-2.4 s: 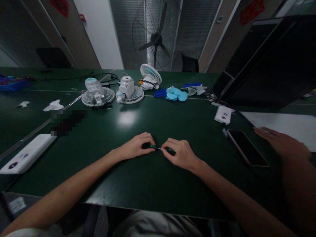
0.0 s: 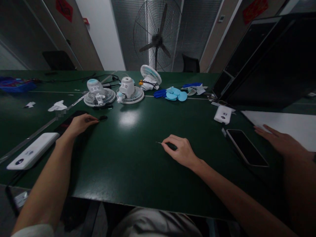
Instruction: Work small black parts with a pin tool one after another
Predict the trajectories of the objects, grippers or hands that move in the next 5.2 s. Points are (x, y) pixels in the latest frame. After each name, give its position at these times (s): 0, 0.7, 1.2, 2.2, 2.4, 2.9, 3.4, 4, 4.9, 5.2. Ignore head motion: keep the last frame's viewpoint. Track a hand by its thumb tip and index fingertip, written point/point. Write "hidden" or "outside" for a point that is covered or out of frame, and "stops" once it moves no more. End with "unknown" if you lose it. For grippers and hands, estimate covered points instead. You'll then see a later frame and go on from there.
small black plastic part: (103, 118) (104, 116) (104, 117) (105, 117) (111, 119) (147, 144) stops
left hand: (100, 122)/(96, 121) (103, 117)/(101, 115) (104, 117)/(102, 116) (106, 117)/(104, 116) (112, 119)/(112, 117) (152, 149)/(156, 147) (153, 149)/(156, 147) (153, 150)/(154, 148) (152, 151)/(155, 149) (151, 151)/(155, 148)
right hand: (164, 145)/(163, 145) (164, 145)/(163, 145) (164, 145)/(162, 145) (163, 146)/(162, 145) (163, 146)/(162, 146) (163, 148)/(162, 147) stops

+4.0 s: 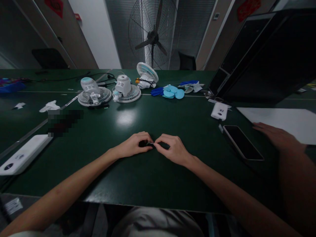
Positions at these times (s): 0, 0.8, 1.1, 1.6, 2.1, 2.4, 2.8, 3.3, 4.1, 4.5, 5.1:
small black plastic part: (145, 144) (145, 145) (145, 145) (109, 117) (98, 117) (99, 117) (99, 117) (99, 117) (99, 117) (101, 116) (115, 120)
left hand: (152, 149)/(153, 147) (150, 150)/(154, 147) (150, 150)/(153, 146) (111, 119)/(112, 116) (95, 121)/(95, 115) (92, 122)/(92, 119) (92, 123)/(90, 121) (99, 117)/(96, 116) (97, 116)/(96, 116) (102, 117)/(101, 118) (116, 120)/(115, 121)

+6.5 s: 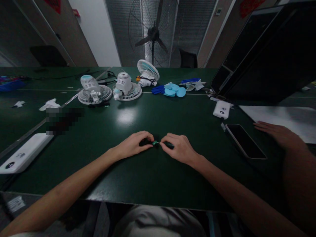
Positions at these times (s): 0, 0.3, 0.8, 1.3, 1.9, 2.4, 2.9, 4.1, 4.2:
small black plastic part: (147, 142) (147, 142) (148, 141) (147, 140) (99, 116) stops
tiny green circuit board: (155, 143) (155, 142) (153, 151) hidden hidden hidden hidden hidden hidden
left hand: (152, 147)/(154, 142) (152, 147)/(154, 142) (151, 145)/(154, 139) (151, 146)/(155, 140) (104, 119)/(103, 115) (102, 121)/(104, 120) (97, 114)/(96, 112) (101, 116)/(100, 114) (101, 116)/(100, 114)

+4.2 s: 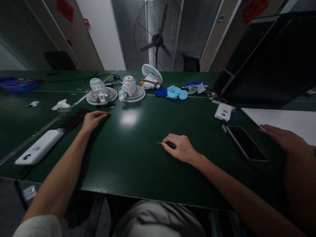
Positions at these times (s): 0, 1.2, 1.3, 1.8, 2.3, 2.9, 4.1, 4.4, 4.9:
small black plastic part: (107, 115) (114, 119) (119, 122) (147, 141) stops
left hand: (107, 116)/(107, 114) (116, 120)/(118, 119) (121, 122)/(122, 120) (152, 145)/(155, 136) (154, 150)/(155, 144) stops

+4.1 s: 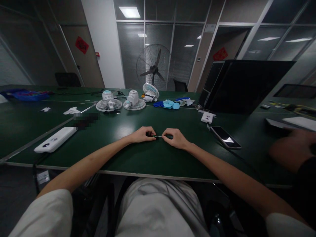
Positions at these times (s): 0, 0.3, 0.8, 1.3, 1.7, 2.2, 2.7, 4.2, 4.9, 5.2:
small black plastic part: (151, 134) (150, 134) (150, 134) (151, 134) (151, 133) (155, 146) (153, 148) (151, 133) (105, 119) (105, 118)
tiny green circuit board: (155, 136) (155, 136) (154, 136) (158, 146) (161, 154) (161, 154) (162, 156) hidden hidden hidden
left hand: (156, 140)/(156, 137) (156, 140)/(156, 137) (156, 140)/(155, 138) (156, 140)/(155, 138) (155, 137)/(155, 135) (159, 151)/(166, 153) (161, 156)/(164, 158) (156, 137)/(158, 135) (108, 119)/(107, 117) (107, 118)/(106, 117)
right hand: (164, 138)/(163, 138) (163, 138)/(162, 139) (162, 138)/(161, 139) (162, 138)/(161, 138) (164, 135)/(163, 136) (165, 133)/(165, 134) stops

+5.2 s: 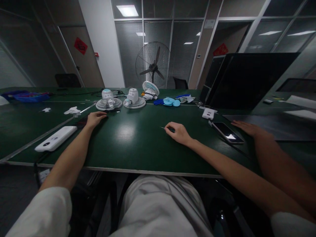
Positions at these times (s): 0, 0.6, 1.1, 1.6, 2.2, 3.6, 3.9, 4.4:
small black plastic part: (105, 117) (103, 117) (120, 119) (152, 133) (153, 133) (154, 132) (148, 129) (150, 132)
tiny green circuit board: hidden hidden hidden (155, 134) (156, 134) hidden (142, 140) hidden
left hand: (107, 117)/(106, 115) (105, 117)/(104, 115) (125, 119)/(123, 119) (156, 137)/(159, 130) (158, 138)/(159, 136) (159, 137)/(158, 136) (152, 131)/(153, 130) (143, 143)/(144, 141)
right hand: (166, 130)/(165, 130) (166, 130)/(165, 130) (166, 131)/(165, 131) (165, 134)/(164, 134) stops

